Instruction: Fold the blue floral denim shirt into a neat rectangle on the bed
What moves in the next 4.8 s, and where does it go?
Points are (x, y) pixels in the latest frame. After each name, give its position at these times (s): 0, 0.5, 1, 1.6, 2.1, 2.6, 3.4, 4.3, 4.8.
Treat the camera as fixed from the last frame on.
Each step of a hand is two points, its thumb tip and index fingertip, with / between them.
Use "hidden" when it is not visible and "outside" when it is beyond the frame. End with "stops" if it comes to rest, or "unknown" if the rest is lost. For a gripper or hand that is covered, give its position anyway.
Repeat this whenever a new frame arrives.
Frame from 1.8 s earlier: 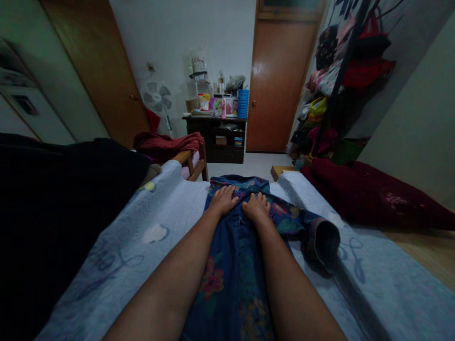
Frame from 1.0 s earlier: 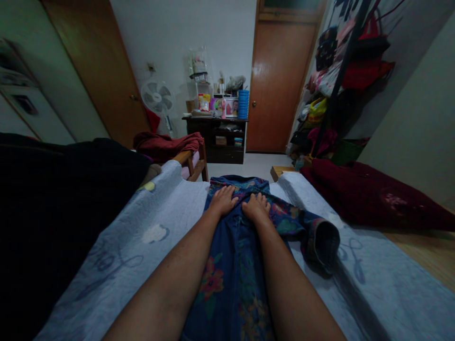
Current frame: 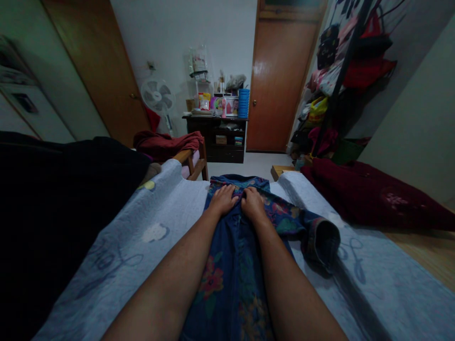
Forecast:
right hand: (244, 199)/(244, 190) (243, 202)/(251, 193) (243, 201)/(257, 194) (243, 202)/(257, 194) unknown

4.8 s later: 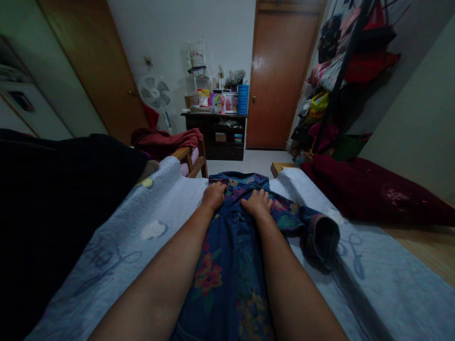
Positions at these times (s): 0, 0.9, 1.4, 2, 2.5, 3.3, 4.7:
blue floral denim shirt: (240, 239) (238, 238) (239, 239) (237, 242) (236, 248) (236, 271) (240, 298)
left hand: (223, 191)/(226, 192) (224, 193)/(224, 189) (220, 196)/(222, 193) (219, 228)/(224, 216) (225, 288)/(225, 256) (214, 292)/(222, 279) (228, 330)/(226, 288)
right hand: (243, 200)/(256, 191) (243, 200)/(255, 191) (244, 199)/(255, 191) (244, 199)/(256, 191) (246, 198)/(253, 192) (227, 289)/(227, 257) outside/(242, 340)

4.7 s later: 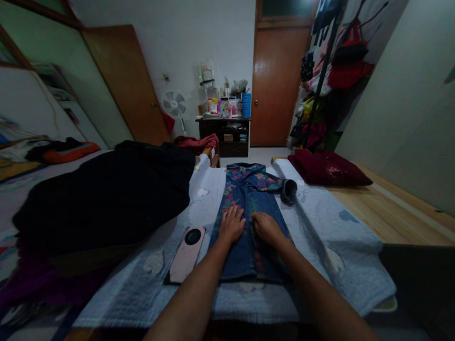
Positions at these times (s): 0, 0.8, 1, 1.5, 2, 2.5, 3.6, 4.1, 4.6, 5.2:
left hand: (245, 220)/(243, 210) (249, 220)/(252, 211) (252, 220)/(251, 212) (254, 224)/(251, 212) (254, 223)/(251, 212) (251, 229)/(248, 220) (253, 248)/(253, 228) (245, 243)/(254, 237) (246, 237)/(251, 237) (255, 243)/(256, 240)
right hand: (255, 221)/(250, 219) (255, 215)/(253, 208) (257, 209)/(253, 204) (259, 212)/(264, 202) (268, 233)/(272, 219) (263, 239)/(258, 231) (260, 242)/(258, 231) stops

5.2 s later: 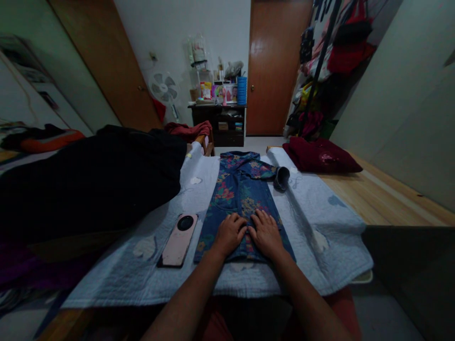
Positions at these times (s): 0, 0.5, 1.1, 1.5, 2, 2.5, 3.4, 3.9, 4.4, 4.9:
left hand: (247, 228)/(248, 225) (246, 228)/(247, 225) (250, 242)/(247, 224) (249, 240)/(250, 225) unknown
right hand: (250, 227)/(251, 216) (256, 232)/(263, 216) (260, 242)/(260, 224) (261, 242)/(260, 225) (265, 235)/(261, 225) (252, 210)/(246, 207) (241, 197)/(242, 188) (244, 209)/(244, 198) (254, 205)/(257, 196) (258, 212)/(260, 203)

